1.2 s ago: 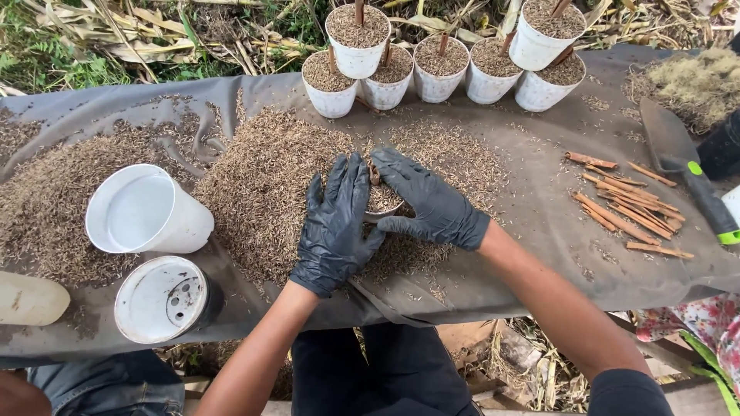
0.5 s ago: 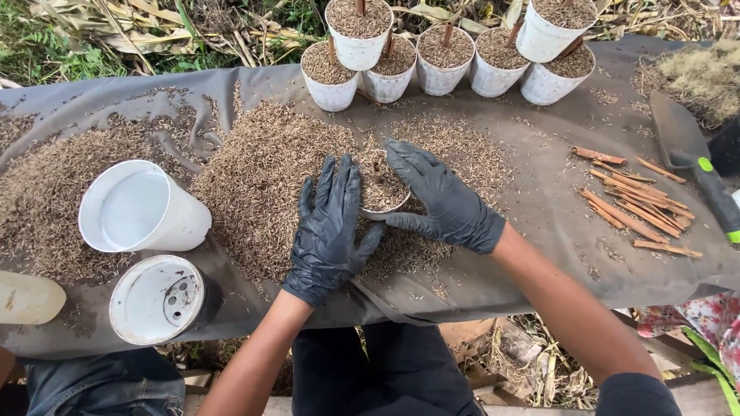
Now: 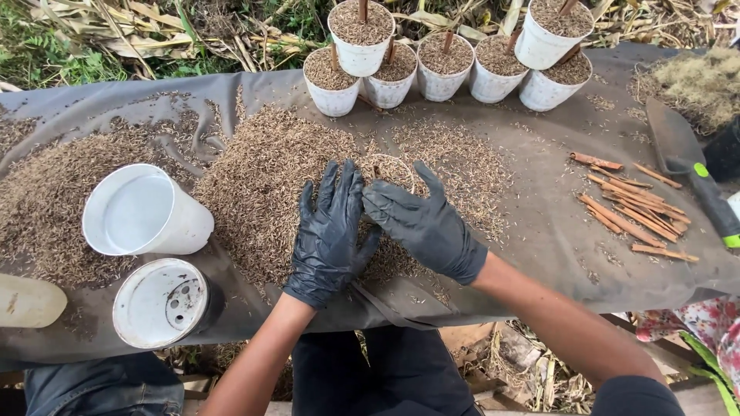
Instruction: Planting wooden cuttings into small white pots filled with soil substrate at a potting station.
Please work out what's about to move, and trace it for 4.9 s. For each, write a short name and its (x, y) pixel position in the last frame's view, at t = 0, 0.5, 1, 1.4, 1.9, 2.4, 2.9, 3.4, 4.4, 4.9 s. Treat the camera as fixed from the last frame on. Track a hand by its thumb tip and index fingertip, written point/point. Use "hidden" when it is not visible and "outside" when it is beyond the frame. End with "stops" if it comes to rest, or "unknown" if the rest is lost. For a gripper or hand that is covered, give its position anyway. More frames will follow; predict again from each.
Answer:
left hand: (379, 219)/(366, 172) (386, 225)/(374, 157) (395, 214)/(382, 158) (393, 234)/(389, 169) (385, 224)/(378, 176) (373, 215)/(386, 196) (367, 227)/(372, 192) (381, 230)/(391, 209) (390, 227)/(381, 170) (393, 224)/(366, 164)
right hand: (359, 221)/(356, 213) (388, 223)/(373, 213) (387, 225)/(383, 162) (391, 227)/(380, 170) (393, 221)/(390, 165) (394, 214)/(386, 199) (399, 231)/(399, 186) (393, 215)/(394, 202) (389, 222)/(385, 170) (381, 222)/(386, 157)

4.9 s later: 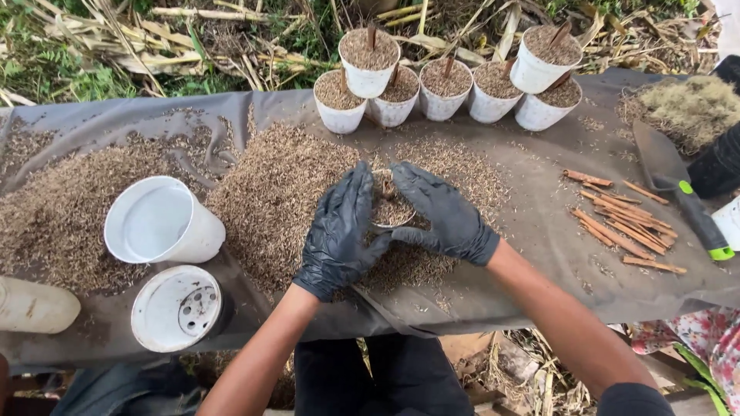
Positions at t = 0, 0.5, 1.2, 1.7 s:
left hand: (396, 236)/(371, 179) (394, 225)/(384, 185) (378, 230)/(386, 208) (388, 231)/(388, 211)
right hand: (384, 234)/(390, 173) (386, 235)/(382, 183) (394, 231)/(387, 205) (395, 231)/(391, 197)

